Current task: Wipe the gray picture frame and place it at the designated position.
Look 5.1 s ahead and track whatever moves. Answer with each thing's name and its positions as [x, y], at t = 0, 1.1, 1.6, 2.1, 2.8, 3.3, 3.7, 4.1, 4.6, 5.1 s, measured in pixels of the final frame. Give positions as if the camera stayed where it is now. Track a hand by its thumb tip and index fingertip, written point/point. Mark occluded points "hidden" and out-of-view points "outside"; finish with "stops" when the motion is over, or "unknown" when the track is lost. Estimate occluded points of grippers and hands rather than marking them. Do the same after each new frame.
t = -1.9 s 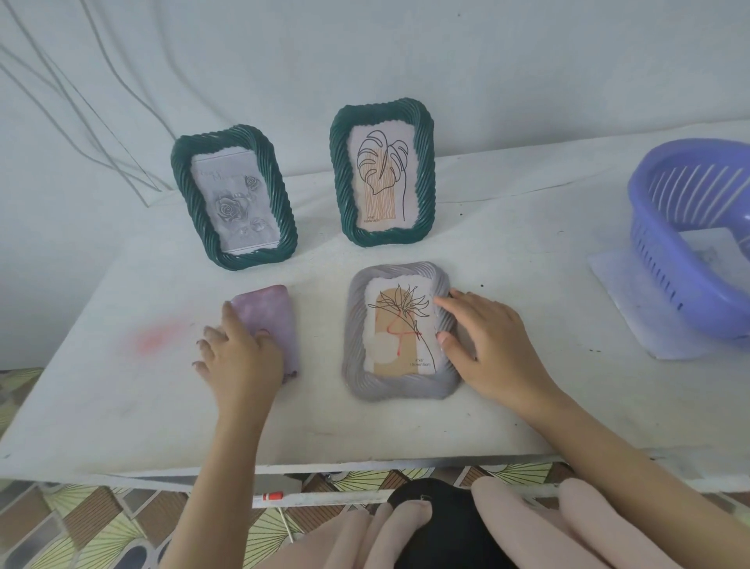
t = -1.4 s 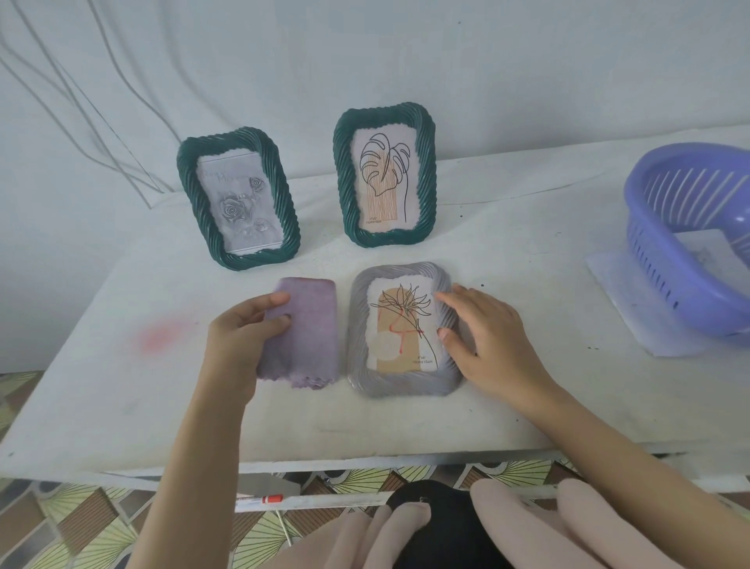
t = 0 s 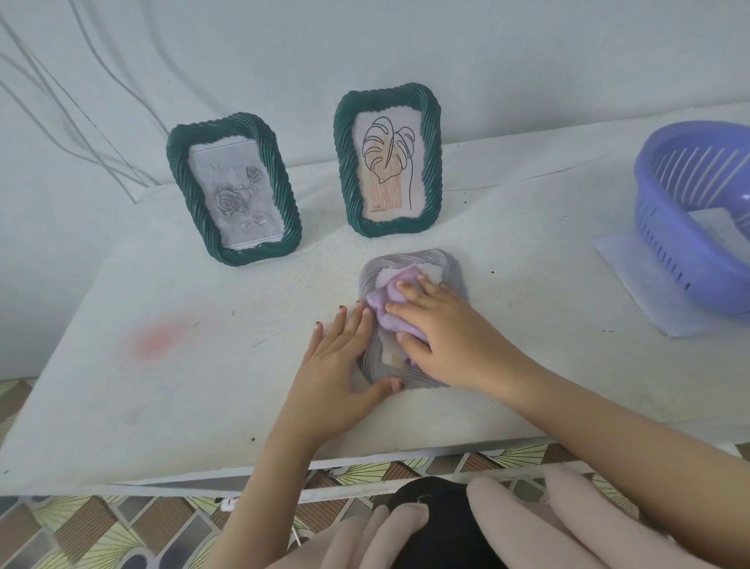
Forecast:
gray picture frame: [410, 314] [410, 314] [410, 314] [410, 314] [410, 314] [410, 314] [423, 315] [432, 310] [456, 305] [483, 283]
purple cloth: [396, 304] [410, 284] [425, 284] [434, 339] [320, 339] [263, 344] stops
left hand: [400, 379]/[370, 299] [403, 378]/[369, 300] [403, 379]/[370, 300] [403, 379]/[368, 298] [305, 322]/[311, 292] [372, 343]/[346, 291] [415, 386]/[390, 296] [390, 356]/[392, 299] [401, 344]/[411, 287] [425, 325]/[431, 261]
right hand: [402, 332]/[389, 311] [408, 310]/[397, 288] [430, 300]/[417, 302] [442, 358]/[419, 342] [440, 327]/[444, 286] [452, 324]/[453, 273] [467, 334]/[451, 273] [485, 339]/[484, 259] [524, 268]/[522, 207] [571, 239]/[549, 192]

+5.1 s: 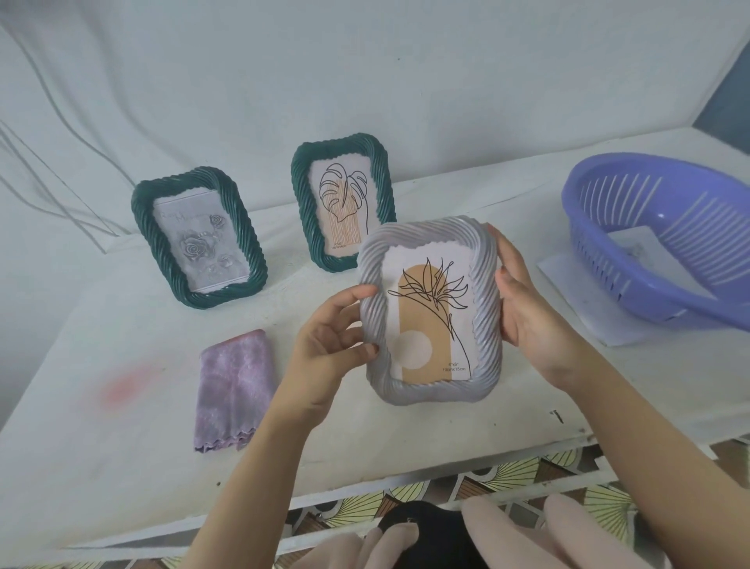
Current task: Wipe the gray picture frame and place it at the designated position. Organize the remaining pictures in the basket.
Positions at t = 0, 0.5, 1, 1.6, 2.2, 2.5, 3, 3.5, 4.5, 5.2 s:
gray picture frame: [430, 310] [454, 280] [475, 182] [473, 161] [480, 170] [480, 171] [521, 166] stops
purple plastic basket: [668, 241] [668, 241] [668, 241] [668, 241] [668, 241] [668, 241] [668, 241] [697, 238] outside outside
stack of paper pictures: [592, 302] [592, 302] [592, 302] [592, 302] [592, 302] [592, 302] [592, 302] [592, 302] [608, 275] [640, 213]
left hand: [377, 354]/[378, 293] [393, 328]/[395, 244] [414, 239]/[420, 152] [425, 214]/[430, 138] [433, 218]/[443, 148] [433, 224]/[443, 152] [528, 274]/[533, 243] [577, 289]/[549, 240] [555, 288]/[575, 227] [580, 212]/[605, 134]
right hand: [488, 268]/[476, 225] [535, 238]/[516, 191] [535, 124]/[520, 104] [522, 108]/[503, 101] [524, 130]/[523, 109] [525, 149]/[546, 127] [683, 185]/[671, 168] [675, 290]/[652, 252] [738, 251]/[728, 211] [689, 267]/[671, 238]

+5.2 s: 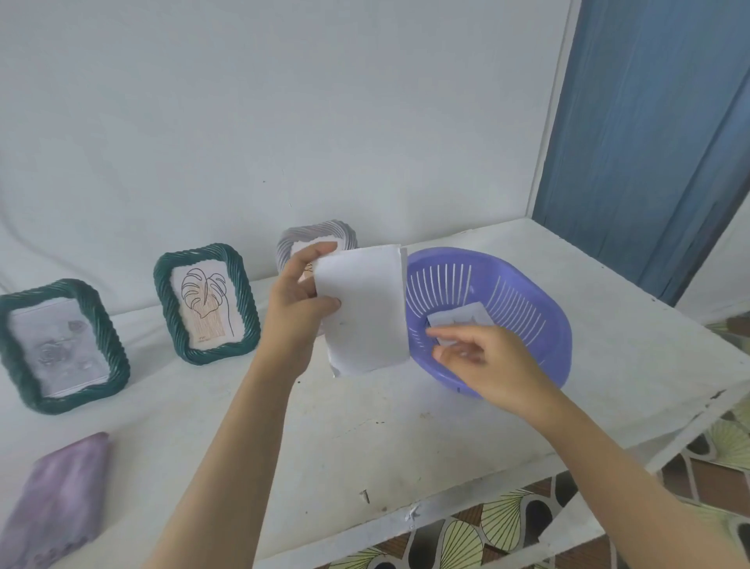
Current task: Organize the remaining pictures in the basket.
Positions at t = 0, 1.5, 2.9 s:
stack of paper pictures: [363, 310] [464, 289] [461, 340]
left hand: [334, 309]/[339, 251] [419, 297]/[425, 252] [452, 377]/[414, 292]
right hand: [433, 347]/[424, 323] [492, 285]/[485, 267] [476, 344]/[480, 334]

